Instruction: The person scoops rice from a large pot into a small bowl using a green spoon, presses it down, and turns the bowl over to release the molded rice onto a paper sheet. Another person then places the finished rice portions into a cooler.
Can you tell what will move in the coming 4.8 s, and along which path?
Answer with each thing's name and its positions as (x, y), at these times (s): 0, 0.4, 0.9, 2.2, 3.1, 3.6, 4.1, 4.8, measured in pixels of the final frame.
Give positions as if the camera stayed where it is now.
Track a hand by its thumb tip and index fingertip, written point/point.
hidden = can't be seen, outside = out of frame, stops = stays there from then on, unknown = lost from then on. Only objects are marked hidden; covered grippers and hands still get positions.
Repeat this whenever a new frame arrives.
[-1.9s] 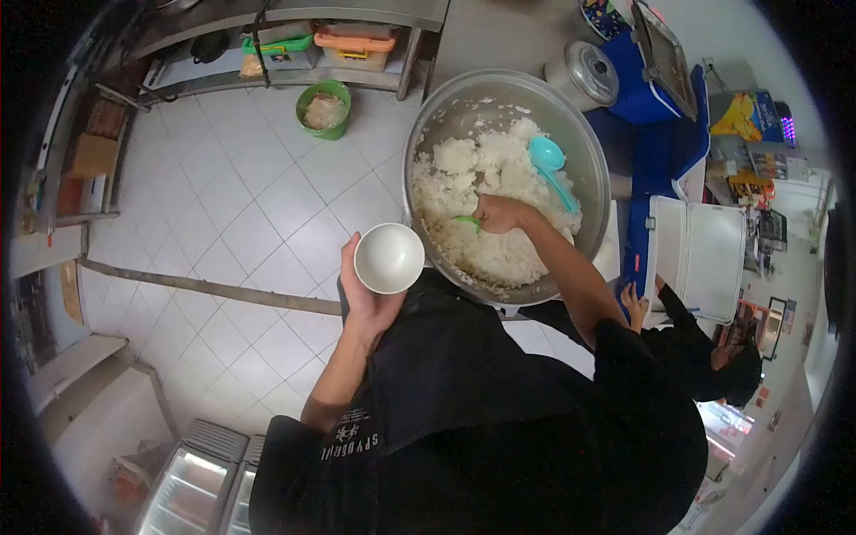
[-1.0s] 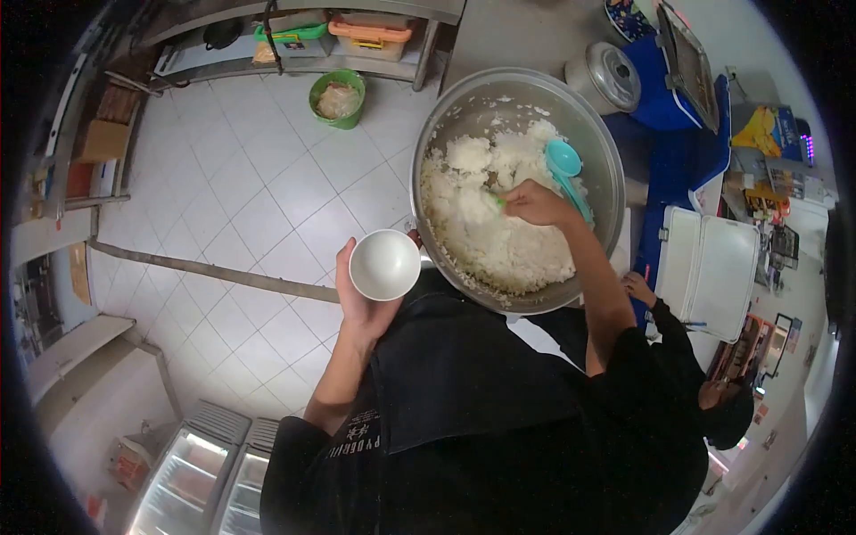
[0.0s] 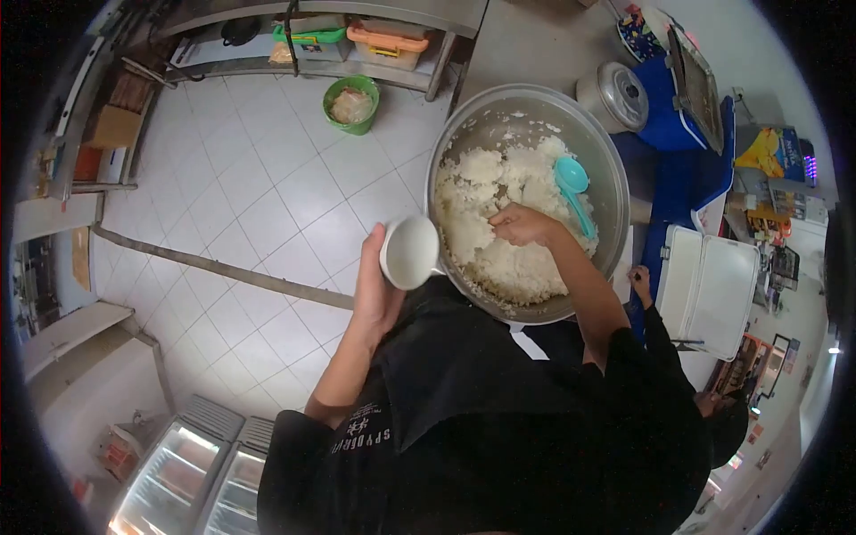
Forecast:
small white bowl: (409, 251) (512, 166) (519, 161) (494, 261) (606, 351) (622, 275) (629, 333) (420, 270)
green rice spoon: (487, 222) (532, 158) (585, 171) (587, 312) (521, 389) (509, 417) (538, 397) (483, 162)
left hand: (376, 223)/(416, 225) (500, 141)/(511, 148) (507, 134)/(530, 138) (488, 226)/(518, 231) (609, 329)/(619, 337) (631, 272)/(629, 268) (631, 339)/(635, 310) (385, 237)/(423, 238)
right hand: (494, 228)/(506, 231) (532, 193)/(543, 172) (598, 198)/(590, 185) (576, 333)/(597, 325) (518, 389)/(520, 395) (504, 416)/(501, 423) (531, 404)/(525, 406) (498, 173)/(497, 160)

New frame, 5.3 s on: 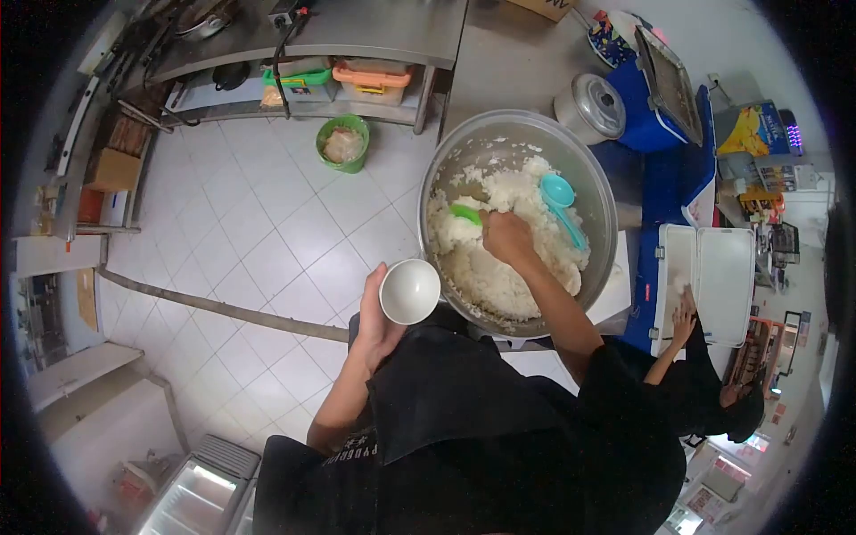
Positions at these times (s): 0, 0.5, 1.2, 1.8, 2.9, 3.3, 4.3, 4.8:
small white bowl: (409, 292) (413, 295) (400, 283) (492, 216) (392, 246) (408, 286) (508, 230) (523, 233)
green rice spoon: (465, 214) (470, 210) (488, 213) (507, 216) (464, 230) (445, 249) (519, 232) (542, 244)
left hand: (379, 262)/(414, 265) (382, 263)/(416, 264) (367, 261)/(405, 258) (487, 188)/(504, 191) (363, 222)/(392, 215) (384, 266)/(410, 259) (511, 198)/(520, 206) (520, 206)/(537, 210)
right hand: (492, 224)/(490, 218) (492, 222)/(488, 218) (486, 260)/(484, 263) (516, 250)/(525, 223) (484, 238)/(482, 235) (467, 258)/(463, 247) (526, 272)/(535, 240) (538, 278)/(543, 250)

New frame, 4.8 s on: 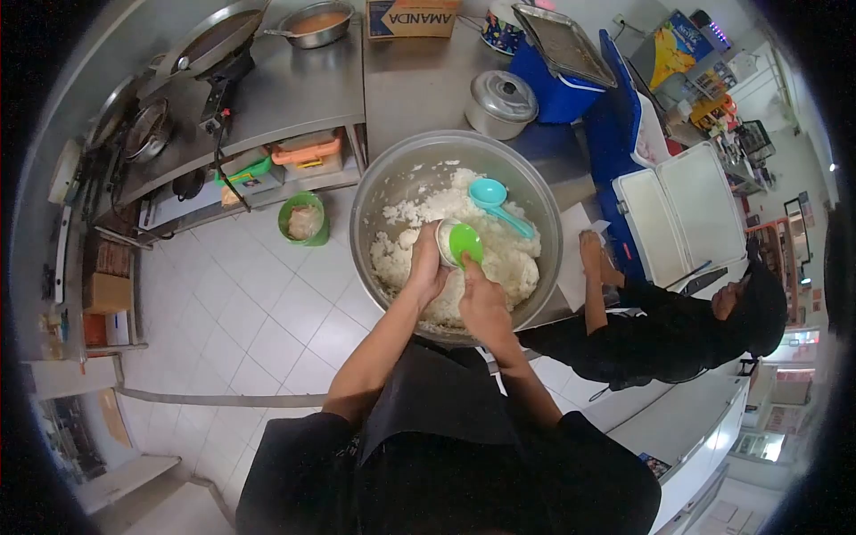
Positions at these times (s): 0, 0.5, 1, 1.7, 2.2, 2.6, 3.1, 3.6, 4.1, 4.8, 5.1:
small white bowl: (448, 242) (445, 252) (422, 239) (470, 281) (592, 324) (587, 258) (611, 255) (559, 388) (247, 331) (166, 263) (165, 235)
green rice spoon: (465, 245) (473, 242) (476, 252) (552, 334) (562, 412) (545, 427) (523, 446) (556, 415) (438, 273) (207, 31) (212, 41)
left hand: (434, 219)/(454, 217) (431, 226)/(445, 225) (440, 261)/(419, 218) (446, 266)/(468, 248) (587, 307)/(601, 308) (597, 255)/(591, 247) (619, 262)/(614, 239) (560, 362)/(561, 364) (222, 317)/(243, 305) (155, 265)/(163, 257) (153, 238)/(165, 231)
right hand: (474, 278)/(469, 250) (479, 265)/(470, 252) (495, 279)/(486, 264) (555, 355)/(552, 341) (560, 416)/(558, 414) (528, 453)/(525, 453) (521, 447)/(518, 446) (557, 429)/(573, 410) (458, 302)/(458, 294) (215, 23)/(218, 20) (219, 30)/(221, 30)

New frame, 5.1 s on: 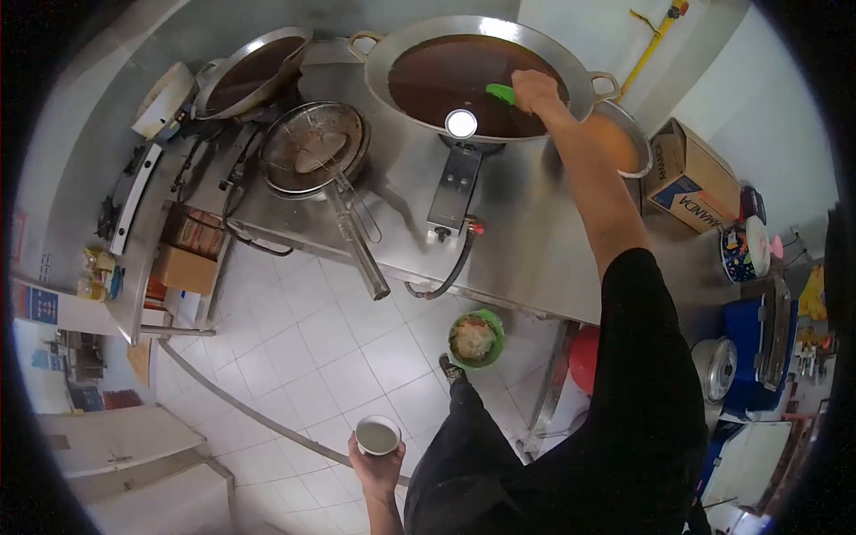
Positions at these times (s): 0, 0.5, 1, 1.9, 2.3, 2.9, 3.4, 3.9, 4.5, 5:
small white bowl: (377, 436) (404, 426) outside outside outside outside outside outside outside (626, 492)
green rice spoon: (502, 94) (527, 215) outside outside (644, 527) (637, 471) (619, 476) (606, 493) (625, 499) (642, 504)
left hand: (353, 431)/(372, 423) (377, 421)/(397, 408) outside outside outside outside outside outside outside (625, 485)/(632, 477)
right hand: (526, 87)/(525, 86) (569, 239)/(573, 219) outside outside outside/(648, 529) (639, 481)/(640, 477) (624, 485)/(627, 476) (620, 497)/(616, 493) (617, 516)/(612, 512) (638, 516)/(642, 507)

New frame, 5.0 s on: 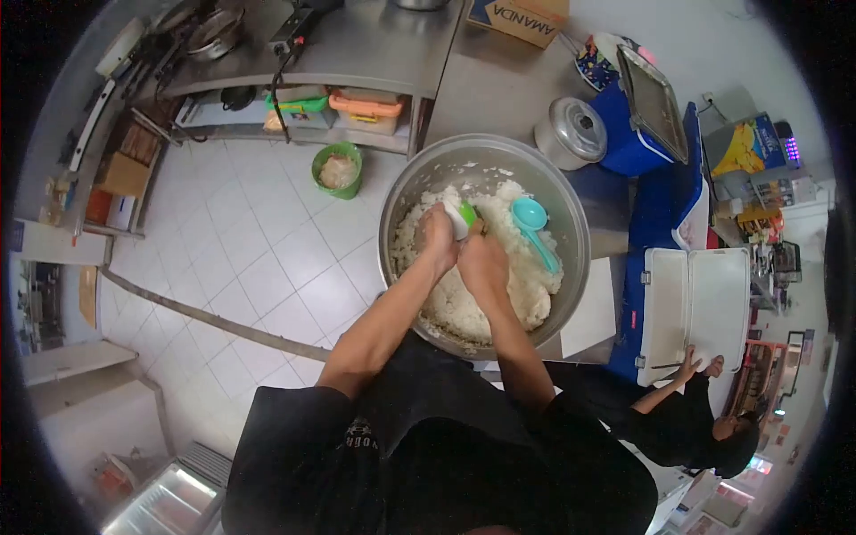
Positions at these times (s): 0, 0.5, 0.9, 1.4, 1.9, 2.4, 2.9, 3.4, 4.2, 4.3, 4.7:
small white bowl: (455, 222) (461, 214) (476, 224) (464, 218) (461, 211) (452, 217) (574, 312) (605, 309) (375, 310) (371, 314) (364, 299)
green rice spoon: (468, 214) (518, 211) (495, 227) (520, 229) (515, 239) (479, 239) (581, 390) (534, 454) (510, 233) (505, 205) (503, 207)
left hand: (438, 196)/(455, 198) (453, 185)/(471, 189) (471, 196)/(481, 197) (455, 189)/(466, 188) (445, 191)/(463, 185) (443, 197)/(462, 194) (568, 280)/(591, 289) (611, 317)/(616, 302) (343, 289)/(374, 283) (336, 287)/(366, 281) (338, 266)/(374, 273)
right hand: (472, 238)/(478, 229) (529, 233)/(533, 220) (505, 255)/(504, 234) (528, 252)/(521, 243) (523, 247)/(511, 254) (494, 259)/(488, 255) (577, 404)/(573, 394) (531, 459)/(527, 454) (518, 254)/(526, 240) (507, 226)/(515, 215) (499, 217)/(506, 216)

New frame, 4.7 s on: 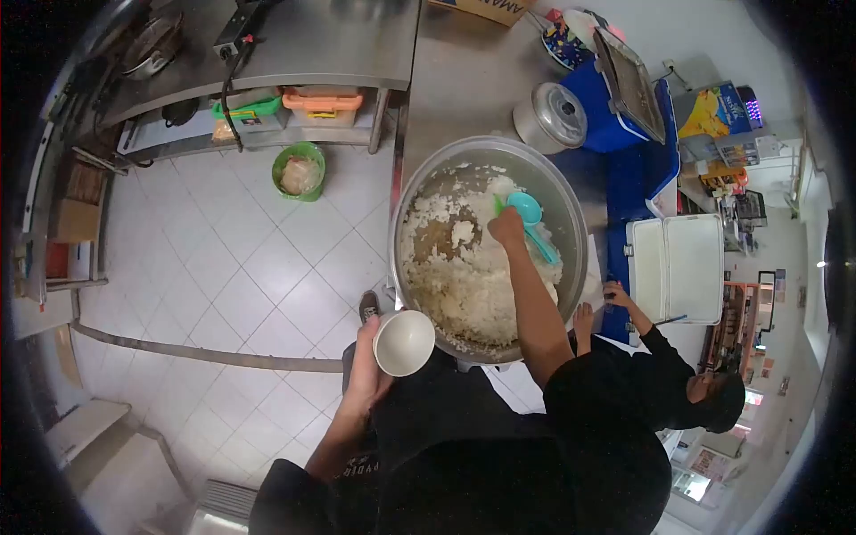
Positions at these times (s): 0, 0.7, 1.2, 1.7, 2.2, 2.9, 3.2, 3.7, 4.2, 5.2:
small white bowl: (404, 342) (410, 349) (412, 351) (411, 352) (408, 356) (401, 352) (403, 353) (396, 351) (399, 351) (477, 244)
green rice spoon: (499, 205) (420, 273) (437, 261) (444, 239) (437, 250) (428, 265) (431, 279) (450, 239) (420, 250) (501, 241)
left hand: (369, 314)/(406, 312) (373, 325)/(407, 315) (377, 331)/(410, 318) (376, 331)/(409, 320) (378, 330)/(413, 317) (369, 329)/(407, 317) (370, 328)/(409, 317) (363, 327)/(403, 318) (366, 325)/(406, 314) (459, 224)/(471, 222)
right hand: (496, 216)/(502, 213) (442, 292)/(442, 285) (457, 264)/(459, 264) (470, 245)/(469, 240) (452, 285)/(457, 287) (454, 262)/(439, 256) (449, 280)/(443, 281) (467, 259)/(454, 252) (440, 241)/(437, 240) (497, 258)/(496, 249)

